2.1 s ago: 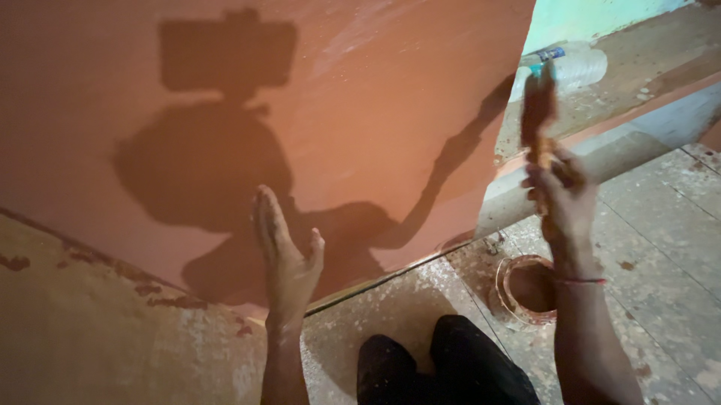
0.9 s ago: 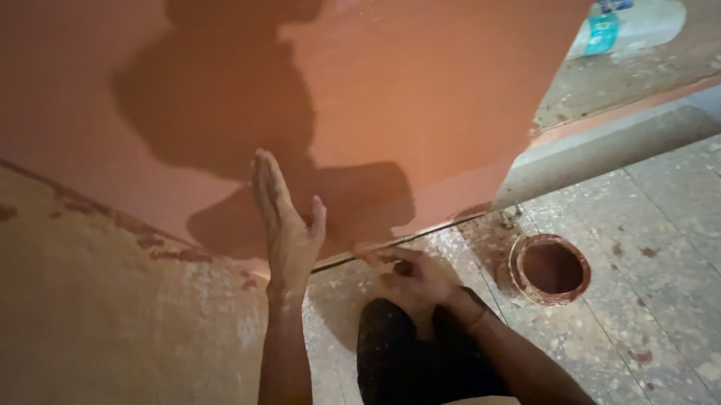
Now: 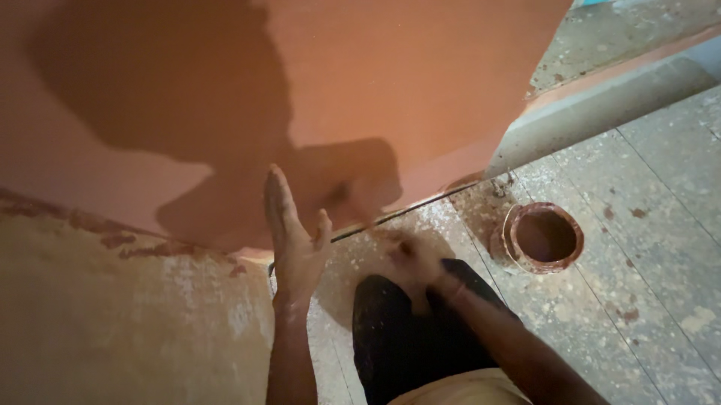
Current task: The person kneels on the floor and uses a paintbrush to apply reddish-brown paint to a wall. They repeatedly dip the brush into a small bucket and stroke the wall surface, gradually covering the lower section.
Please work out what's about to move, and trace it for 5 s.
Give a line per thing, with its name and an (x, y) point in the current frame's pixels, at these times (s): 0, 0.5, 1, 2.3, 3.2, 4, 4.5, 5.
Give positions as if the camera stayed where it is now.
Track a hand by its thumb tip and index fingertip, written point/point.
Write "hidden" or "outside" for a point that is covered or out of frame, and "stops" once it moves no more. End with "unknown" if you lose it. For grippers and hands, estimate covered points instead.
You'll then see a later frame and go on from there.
wooden-handled paintbrush: (370, 223) (543, 199) (568, 238) (592, 242) (513, 194) (421, 198) (472, 162) (499, 141)
left hand: (322, 212)/(275, 170) (370, 219)/(331, 181) (509, 282)/(496, 238) (382, 231)/(351, 197) (335, 210)/(291, 178) (338, 202)/(294, 169) (333, 200)/(286, 166) (322, 195)/(272, 159)
right hand: (392, 255)/(387, 238) (549, 229)/(552, 219) (581, 253)/(577, 245) (614, 273)/(613, 256) (509, 203)/(517, 199) (437, 218)/(437, 207) (488, 181)/(476, 173) (512, 161)/(509, 154)

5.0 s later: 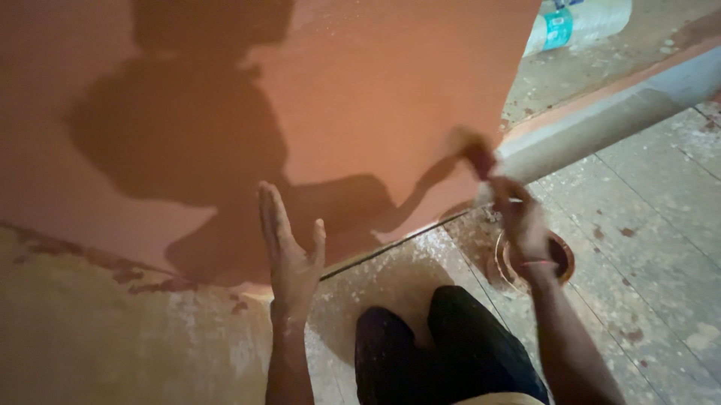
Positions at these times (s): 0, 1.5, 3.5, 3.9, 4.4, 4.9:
wooden-handled paintbrush: (487, 171) (364, 211) (438, 143) (540, 132) (430, 191) (481, 188)
left hand: (318, 223)/(270, 187) (323, 212)/(258, 167) (304, 210)/(243, 162) (305, 212)/(251, 166) (311, 211)/(262, 162) (310, 211)/(266, 161)
right hand: (500, 190)/(497, 183) (413, 228)/(394, 216) (483, 175)/(473, 151) (545, 155)/(530, 138) (463, 218)/(449, 196) (485, 213)/(487, 204)

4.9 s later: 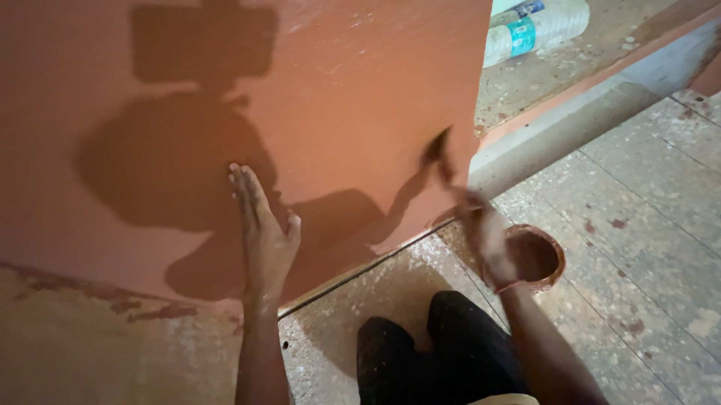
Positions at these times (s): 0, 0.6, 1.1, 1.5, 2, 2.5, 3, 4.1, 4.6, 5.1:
wooden-handled paintbrush: (451, 180) (485, 189) (542, 250) (552, 247) (562, 253) (608, 264) (443, 260) (396, 240) (450, 218) (386, 247)
left hand: (289, 212)/(242, 167) (328, 220)/(290, 180) (483, 285)/(464, 244) (494, 304)/(477, 262) (481, 288)/(462, 248) (474, 290)/(453, 250) (359, 253)/(325, 227) (329, 244)/(292, 219) stops
right hand: (456, 203)/(459, 195) (492, 214)/(492, 202) (550, 257)/(548, 256) (561, 255)/(551, 260) (581, 258)/(571, 259) (615, 274)/(617, 269) (464, 277)/(461, 265) (411, 258)/(408, 249) (451, 230)/(453, 231) (398, 266)/(399, 253)

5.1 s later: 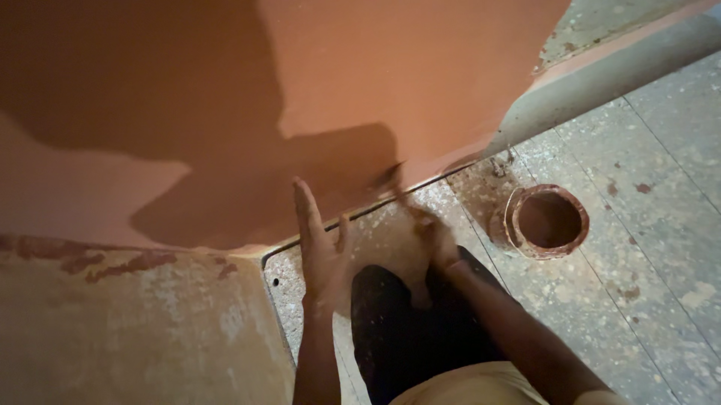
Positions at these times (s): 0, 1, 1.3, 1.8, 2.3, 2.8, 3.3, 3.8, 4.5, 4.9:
wooden-handled paintbrush: (403, 202) (417, 189) (440, 180) (422, 181) (600, 212) (585, 218) (555, 213) (616, 220) outside (673, 175)
left hand: (344, 215)/(298, 181) (335, 210)/(284, 174) (316, 214)/(259, 181) (313, 228)/(246, 191) (442, 244)/(380, 194) (497, 270)/(460, 219) (509, 264)/(477, 220) (484, 261)/(449, 218) (325, 264)/(261, 236) (200, 295)/(99, 285)
right hand: (416, 225)/(418, 211) (448, 203)/(440, 198) (460, 212)/(459, 201) (448, 214)/(448, 194) (621, 248)/(617, 228) (588, 219)/(587, 219) (557, 211)/(556, 206) (634, 229)/(625, 225) outside (654, 188)/(652, 181)

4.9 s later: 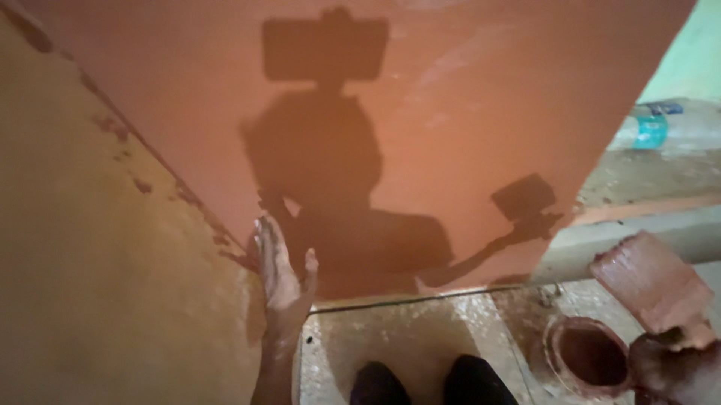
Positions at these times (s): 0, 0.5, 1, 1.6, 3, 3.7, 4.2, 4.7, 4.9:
wooden-handled paintbrush: (674, 309) (637, 222) (660, 228) (611, 165) (518, 152) (346, 159) (368, 188) (450, 182) (527, 179)
left hand: (312, 251)/(268, 218) (286, 214)/(252, 178) (318, 201)/(282, 163) (324, 205)/(317, 191) (296, 213)/(264, 171) (303, 221)/(280, 181) (270, 225)/(237, 189) (258, 233)/(208, 194) (260, 236)/(210, 197)
right hand: (657, 316)/(656, 310) (614, 286)/(618, 279) (626, 264)/(631, 257) (587, 190)/(591, 181) (534, 178)/(537, 168) (372, 186)/(366, 181) (379, 221)/(379, 210) (459, 209)/(453, 198) (514, 209)/(512, 203)

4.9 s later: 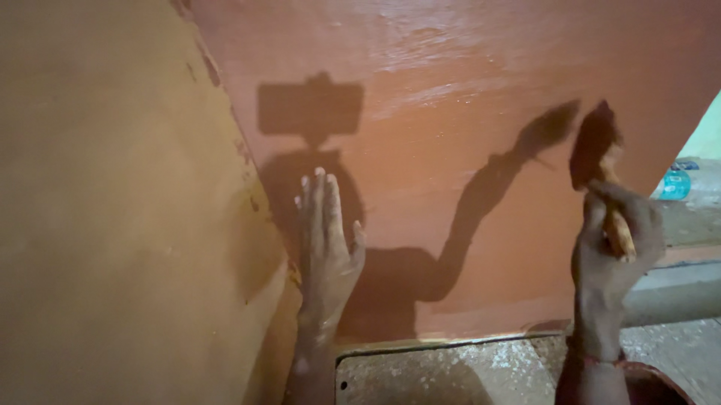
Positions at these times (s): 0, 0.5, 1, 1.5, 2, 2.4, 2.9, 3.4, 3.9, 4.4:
wooden-handled paintbrush: (600, 174) (363, 168) (623, 142) (367, 156) (527, 129) (328, 173) (335, 200) (489, 221) (346, 242) (520, 245)
left hand: (353, 222)/(327, 176) (340, 216)/(311, 174) (346, 219)/(317, 172) (343, 218)/(315, 171) (341, 228)/(309, 179) (322, 234)/(281, 192) (323, 233)/(289, 188) (327, 234)/(290, 189) (322, 236)/(288, 192) (335, 236)/(309, 187)
right hand: (590, 203)/(587, 197) (384, 197)/(376, 188) (607, 160)/(607, 157) (388, 186)/(380, 176) (518, 158)/(518, 153) (344, 204)/(340, 188) (355, 226)/(346, 216) (468, 253)/(466, 245) (383, 257)/(364, 255) (504, 277)/(505, 269)

